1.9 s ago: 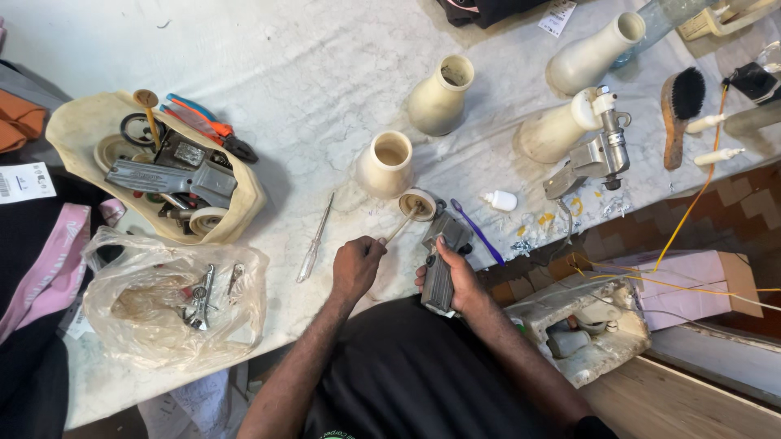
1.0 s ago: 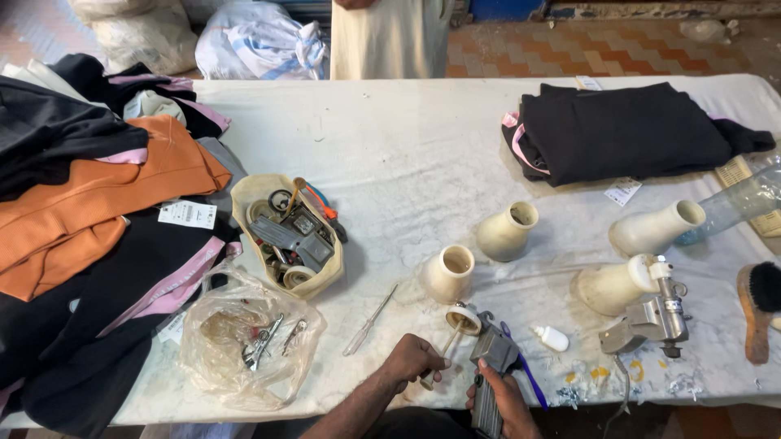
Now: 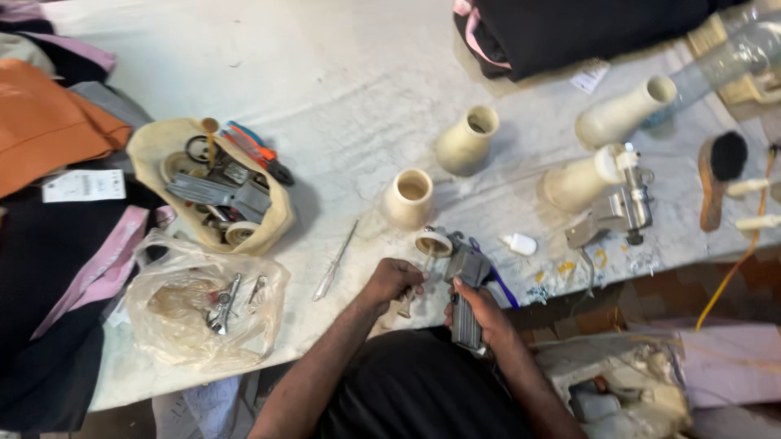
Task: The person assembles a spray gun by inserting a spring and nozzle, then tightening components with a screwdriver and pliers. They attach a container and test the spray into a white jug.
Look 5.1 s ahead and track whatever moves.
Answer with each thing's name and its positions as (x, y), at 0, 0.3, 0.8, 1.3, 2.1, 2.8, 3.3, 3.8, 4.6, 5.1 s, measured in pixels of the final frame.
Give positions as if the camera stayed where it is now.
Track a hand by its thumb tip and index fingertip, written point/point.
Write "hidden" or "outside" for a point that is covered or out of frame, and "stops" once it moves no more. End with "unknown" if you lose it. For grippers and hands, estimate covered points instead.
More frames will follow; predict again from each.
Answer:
grey metal spray gun with white cap and suction tube: (466, 277) (469, 277) (469, 276) (472, 275) (474, 276) (519, 283) (509, 284) (501, 274) (515, 288) (510, 284)
left hand: (427, 275)/(423, 281) (435, 270)/(425, 278) (444, 262)/(433, 266) (437, 256)/(436, 264) (434, 257)/(442, 267) (474, 287)/(464, 286) (461, 278)/(457, 278) (452, 250)/(464, 261) (455, 282)/(465, 291) (453, 300)/(484, 327)
right hand: (457, 280)/(448, 293) (459, 278)/(450, 291) (461, 279)/(451, 294) (464, 276)/(453, 289) (467, 280)/(454, 294) (488, 306)/(486, 288) (480, 308)/(480, 286) (486, 297)/(471, 284) (485, 316)/(480, 289) (499, 326)/(478, 299)

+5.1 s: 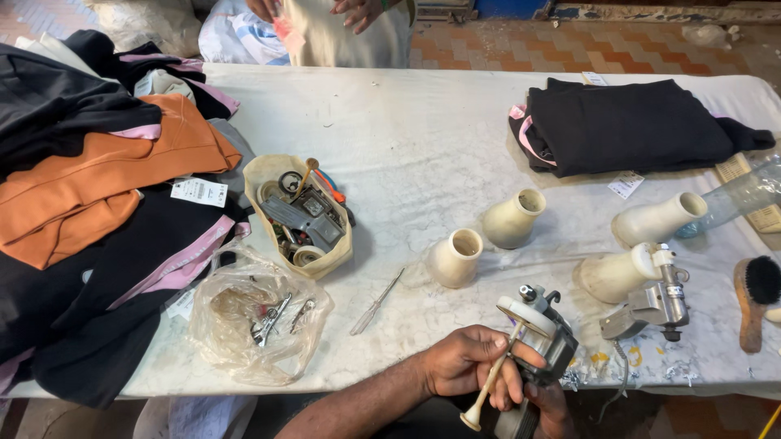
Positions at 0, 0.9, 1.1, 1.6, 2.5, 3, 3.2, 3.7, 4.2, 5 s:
grey metal spray gun with white cap and suction tube: (547, 348) (550, 359) (545, 350) (542, 350) (540, 348) (540, 338) (537, 342) (503, 354) (499, 347) (498, 345)
left hand: (500, 339)/(527, 367) (502, 337)/(507, 372) (492, 332)/(478, 332) (488, 327)/(497, 344) (486, 316)/(503, 343) (501, 324)/(487, 313) (503, 341)/(486, 318) (391, 312)/(386, 302) (169, 315)/(187, 260) (405, 224)/(405, 228)
right hand: (534, 385)/(513, 358) (519, 383)/(524, 346) (503, 372)/(510, 351) (503, 376)/(514, 343) (508, 376)/(512, 348) (505, 358)/(505, 345) (501, 360)/(502, 348) (489, 363)/(483, 361) (490, 354)/(481, 355) (486, 349)/(475, 346)

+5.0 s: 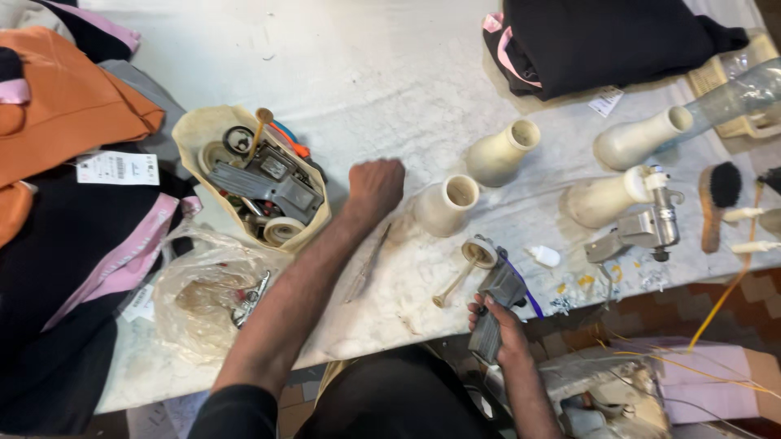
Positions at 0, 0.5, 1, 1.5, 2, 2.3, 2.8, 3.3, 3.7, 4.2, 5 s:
grey metal spray gun with white cap and suction tube: (500, 291) (503, 292) (507, 288) (508, 288) (509, 293) (516, 291) stops
orange and blue pliers: (294, 144) (297, 156) (353, 148) (362, 306) (404, 309) (400, 298) (433, 286) (451, 287) (445, 282) (447, 278) (448, 286)
left hand: (391, 178)/(391, 183) (313, 134)/(312, 131) (355, 128)/(350, 125) (398, 327)/(403, 295) (425, 356)/(437, 329) (410, 329)/(423, 317) (449, 311)/(459, 297) (465, 327)/(483, 291) (459, 324)/(461, 304) (460, 321)/(454, 293) (452, 319)/(475, 294)
right hand: (489, 297)/(477, 295) (490, 301)/(479, 296) (492, 296)/(481, 295) (497, 295)/(481, 297) (501, 295)/(483, 297) (505, 293)/(489, 299) (510, 293)/(494, 299) (510, 293)/(494, 298) (509, 293)/(496, 298) (501, 295)/(492, 294) (509, 289)/(491, 295)

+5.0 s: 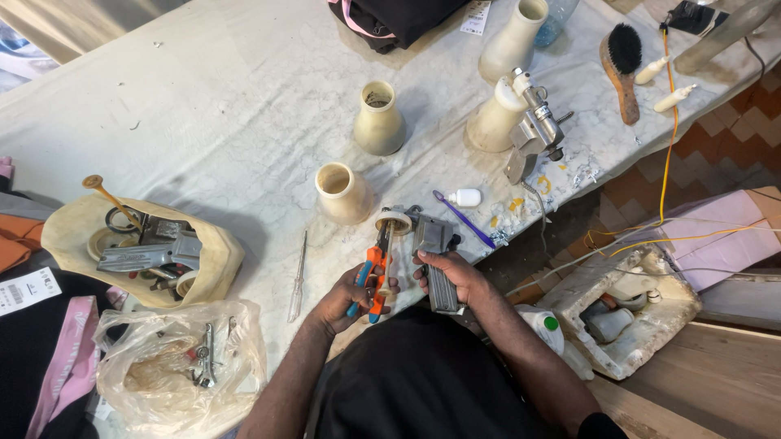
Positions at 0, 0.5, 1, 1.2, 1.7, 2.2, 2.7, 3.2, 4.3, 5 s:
orange and blue pliers: (375, 268) (378, 266) (380, 257) (380, 256) (379, 259) (376, 262) (377, 260) (380, 251) (377, 258) (376, 263)
left hand: (362, 304)/(385, 269) (375, 302)/(385, 274) (386, 294)/(372, 263) (382, 294)/(377, 270) (381, 295)/(377, 268) (383, 294)/(379, 287) (384, 290)/(381, 282) (386, 274)/(365, 259) (380, 290)/(378, 286) (384, 294)/(381, 290)

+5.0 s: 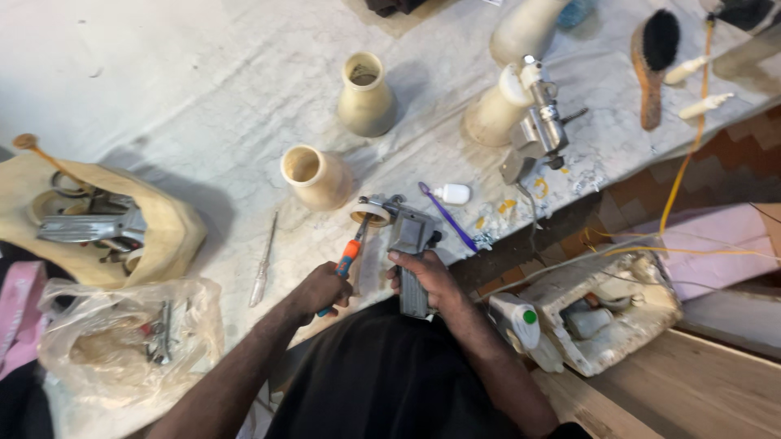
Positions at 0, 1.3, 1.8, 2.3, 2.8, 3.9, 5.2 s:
grey metal spray gun with white cap and suction tube: (410, 240) (406, 244) (457, 218) (389, 193) (368, 200) (380, 206) (380, 203)
orange and blue pliers: (349, 255) (344, 254) (314, 262) (325, 274) stops
cream conical plastic container: (316, 177) (316, 177) (316, 177) (318, 172) (344, 179) (356, 184) (357, 178)
left hand: (349, 294)/(347, 288) (337, 292)/(320, 264) (290, 305)/(291, 265) (317, 212)/(280, 150) (339, 206)/(302, 147) (348, 204)/(317, 151) (348, 205)/(332, 136)
right hand: (395, 254)/(391, 259) (393, 260)/(390, 260) (412, 243)/(418, 230) (347, 210)/(359, 197) (338, 209)/(348, 202) (354, 217)/(360, 203) (352, 215)/(363, 200)

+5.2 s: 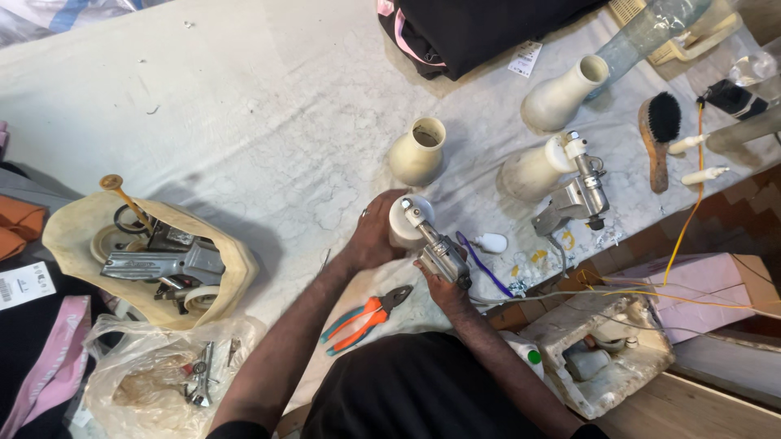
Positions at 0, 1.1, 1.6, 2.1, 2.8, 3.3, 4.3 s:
grey metal spray gun with white cap and suction tube: (441, 254) (440, 251) (441, 253) (441, 252) (445, 251) (442, 252) (519, 328)
cream conical plastic container: (408, 226) (410, 223) (410, 222) (409, 223) (412, 224) (411, 225) (455, 291)
left hand: (413, 255)/(406, 193) (431, 237)/(394, 193) (421, 250)/(400, 192) (415, 248)/(413, 190) (425, 246)/(408, 194) (425, 248)/(403, 198) (325, 320)/(312, 296)
right hand: (412, 263)/(425, 250) (417, 259)/(426, 247) (417, 259)/(427, 246) (418, 257)/(427, 245) (421, 255)/(430, 241) (421, 254)/(423, 246) (475, 335)/(486, 321)

